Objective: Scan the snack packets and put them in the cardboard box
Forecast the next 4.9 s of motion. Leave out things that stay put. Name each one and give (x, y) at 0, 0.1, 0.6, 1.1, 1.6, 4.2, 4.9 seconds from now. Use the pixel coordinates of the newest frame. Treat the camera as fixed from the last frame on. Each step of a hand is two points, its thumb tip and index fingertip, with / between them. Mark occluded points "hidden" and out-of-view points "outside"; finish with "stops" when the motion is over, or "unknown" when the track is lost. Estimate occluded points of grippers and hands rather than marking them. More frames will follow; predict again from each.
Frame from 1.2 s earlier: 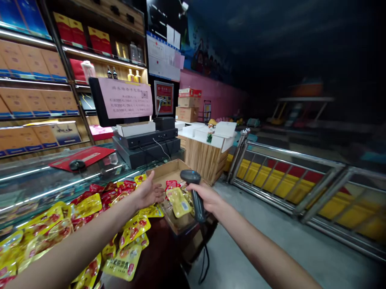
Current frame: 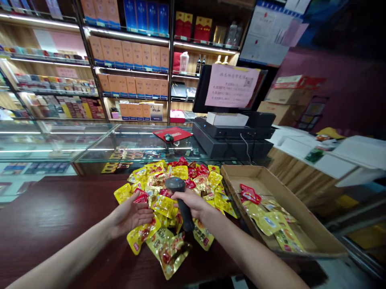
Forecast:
dark handheld barcode scanner: (182, 201) (181, 199) (190, 198) (224, 190) (219, 200) (206, 232) (201, 213)
small yellow snack packet: (164, 206) (164, 206) (171, 200) (203, 181) (199, 178) (244, 190) (244, 190)
small yellow snack packet: hidden hidden hidden (197, 204) (197, 204) (197, 204) (179, 199)
left hand: (143, 191)/(152, 204) (143, 192)/(152, 205) (168, 196)/(163, 186) (203, 176)/(197, 171) (205, 174)/(197, 167) (161, 196)/(171, 208) (179, 201)/(176, 198)
right hand: (172, 197)/(171, 193) (170, 196)/(169, 193) (181, 193)/(181, 190) (215, 183)/(214, 180) (207, 191)/(211, 194) (194, 224)/(193, 222) (190, 210)/(188, 202)

